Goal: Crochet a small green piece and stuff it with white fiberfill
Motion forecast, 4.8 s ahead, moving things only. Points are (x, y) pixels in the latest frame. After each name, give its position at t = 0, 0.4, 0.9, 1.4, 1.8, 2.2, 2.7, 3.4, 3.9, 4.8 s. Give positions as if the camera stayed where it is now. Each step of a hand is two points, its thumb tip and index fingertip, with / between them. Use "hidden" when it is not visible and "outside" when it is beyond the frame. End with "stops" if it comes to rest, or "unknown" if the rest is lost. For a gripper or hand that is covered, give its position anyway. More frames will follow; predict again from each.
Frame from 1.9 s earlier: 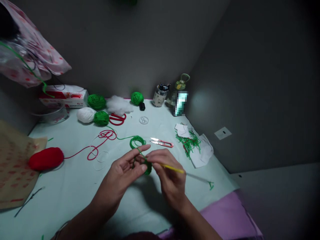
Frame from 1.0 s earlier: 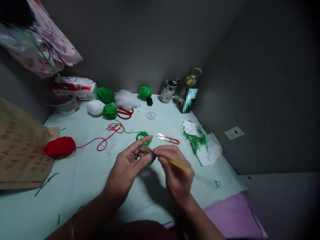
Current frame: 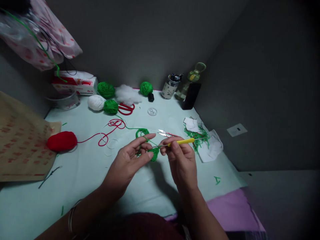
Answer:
yellow-handled crochet hook: (181, 142) (185, 142) (179, 177) (165, 180) (179, 153) (186, 146) (193, 157) (184, 151) (183, 141) (183, 180)
right hand: (174, 141)/(167, 144) (176, 143)/(167, 146) (164, 160)/(156, 155) (156, 159)/(150, 151) (166, 149)/(160, 148) (174, 146)/(166, 148) (174, 152)/(166, 151) (169, 149)/(162, 149) (176, 142)/(167, 146) (163, 165)/(155, 159)

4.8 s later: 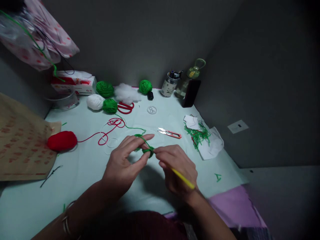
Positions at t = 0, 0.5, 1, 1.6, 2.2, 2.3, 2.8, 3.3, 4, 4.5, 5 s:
yellow-handled crochet hook: (182, 177) (191, 149) (182, 156) (181, 145) (181, 143) (180, 142) (187, 145) (192, 162) (188, 148) (218, 142) (218, 141)
small green crochet piece: (149, 152) (151, 156) (152, 153) (150, 156) (152, 154) (151, 154) (149, 154) (147, 153) (146, 151) (219, 164) (213, 157)
loose coil of green yarn: (138, 140) (138, 140) (138, 140) (138, 140) hidden hidden hidden hidden hidden (138, 147) (62, 151)
left hand: (151, 151)/(154, 136) (151, 150)/(154, 135) (153, 147)/(152, 128) (159, 157)/(160, 137) (153, 154)/(157, 137) (155, 159)/(155, 135) (152, 151)/(153, 136) (150, 150)/(154, 136) (148, 145)/(152, 136) (96, 109)/(103, 111) (115, 100)/(109, 91)
right hand: (162, 162)/(154, 156) (175, 148)/(166, 148) (163, 151)/(156, 149) (169, 145)/(163, 147) (172, 142)/(166, 144) (172, 142)/(165, 144) (174, 146)/(166, 148) (167, 154)/(160, 150) (172, 146)/(166, 146) (218, 144)/(212, 149) (215, 141)/(209, 144)

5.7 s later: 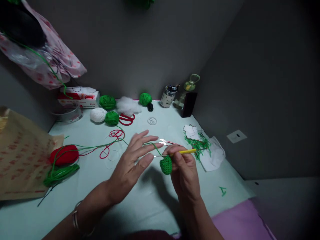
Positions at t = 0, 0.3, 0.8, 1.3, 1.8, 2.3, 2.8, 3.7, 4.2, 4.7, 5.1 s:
yellow-handled crochet hook: (184, 152) (183, 155) (182, 151) (191, 166) (190, 180) (186, 161) (186, 160) (192, 161) (192, 168) (180, 153) (186, 156)
small green crochet piece: (166, 165) (162, 162) (156, 164) (150, 163) (152, 165) (152, 165) (155, 166) (153, 167) stops
left hand: (155, 155)/(165, 150) (165, 169)/(163, 138) (159, 163)/(159, 144) (155, 162)/(155, 144) (153, 159)/(154, 144) (156, 161)/(154, 141) (156, 161)/(157, 146) (152, 161)/(155, 146) (154, 160)/(159, 149) (158, 169)/(158, 147) (156, 167)/(156, 147)
right hand: (177, 151)/(170, 153) (173, 154)/(168, 153) (175, 151)/(168, 154) (173, 163)/(165, 162) (169, 169)/(163, 163) (172, 159)/(165, 159) (170, 158)/(164, 157) (177, 161)/(168, 160) (172, 162)/(166, 159) (171, 153)/(164, 155) (173, 158)/(164, 160)

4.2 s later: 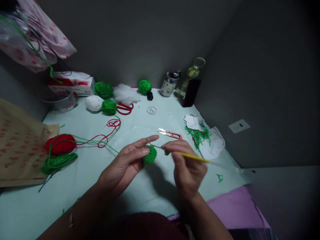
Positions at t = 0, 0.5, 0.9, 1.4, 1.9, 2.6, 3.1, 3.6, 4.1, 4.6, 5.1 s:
yellow-handled crochet hook: (193, 157) (180, 141) (187, 144) (171, 186) (187, 162) (184, 162) (161, 185) (188, 150) (189, 147) (184, 140) (165, 191)
small green crochet piece: (150, 155) (152, 155) (149, 155) (151, 153) (147, 157) (145, 154) (147, 153) (153, 157) (155, 160) (153, 159) (149, 155)
left hand: (152, 148)/(158, 138) (157, 157)/(157, 135) (154, 156)/(155, 136) (152, 152)/(153, 133) (151, 153)/(150, 134) (149, 152)/(149, 135) (152, 152)/(150, 133) (155, 153)/(155, 134) (160, 160)/(163, 137) (155, 158)/(157, 139) (153, 155)/(150, 133)
right hand: (172, 150)/(166, 147) (171, 142)/(163, 143) (172, 146)/(164, 148) (155, 162)/(146, 158) (167, 157)/(159, 153) (163, 157)/(153, 156) (153, 160)/(144, 158) (172, 150)/(165, 151) (175, 148)/(168, 150) (175, 142)/(167, 146) (154, 165)/(145, 162)

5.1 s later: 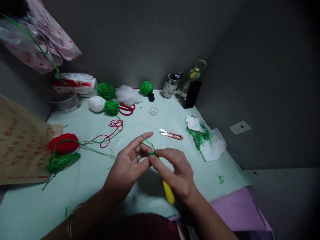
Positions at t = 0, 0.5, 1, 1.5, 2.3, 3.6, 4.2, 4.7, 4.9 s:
yellow-handled crochet hook: (168, 190) (185, 160) (184, 152) (186, 142) (190, 180) (188, 154) (194, 150) (169, 190) (199, 159)
small green crochet piece: (152, 155) (152, 156) (155, 159) (154, 161) (151, 160) (158, 163) (154, 160) (157, 157) (151, 159)
left hand: (156, 155)/(152, 133) (157, 153)/(154, 132) (155, 152)/(159, 139) (157, 159)/(158, 140) (152, 158)/(155, 139) (160, 161)/(163, 140) (157, 158)/(157, 140) (159, 159)/(156, 137) (152, 152)/(154, 137)
right hand: (156, 165)/(149, 161) (163, 155)/(157, 149) (168, 149)/(162, 147) (176, 144)/(168, 148) (166, 169)/(157, 166) (175, 153)/(168, 153) (178, 152)/(169, 153) (158, 164)/(150, 161) (180, 155)/(170, 154)

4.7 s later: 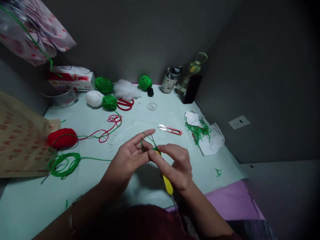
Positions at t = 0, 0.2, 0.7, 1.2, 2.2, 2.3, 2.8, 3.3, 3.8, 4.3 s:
yellow-handled crochet hook: (167, 182) (197, 151) (192, 156) (184, 137) (192, 163) (190, 176) (189, 148) (193, 148) (186, 138) (186, 140)
small green crochet piece: (155, 151) (150, 152) (148, 150) (155, 154) (151, 151) (152, 151) (156, 154) (147, 149) (152, 155) (153, 149)
left hand: (157, 152)/(155, 131) (151, 145)/(153, 131) (151, 144)/(158, 135) (156, 151)/(157, 135) (153, 150)/(155, 136) (154, 149)/(154, 132) (156, 149)/(156, 130) (153, 144)/(155, 132) (154, 149)/(157, 135) (154, 148)/(154, 131)
right hand: (157, 158)/(149, 154) (178, 147)/(168, 147) (171, 149)/(164, 144) (175, 139)/(168, 141) (169, 156)/(160, 152) (164, 158)/(156, 154) (174, 146)/(165, 146) (172, 147)/(164, 145) (175, 140)/(167, 142) unknown

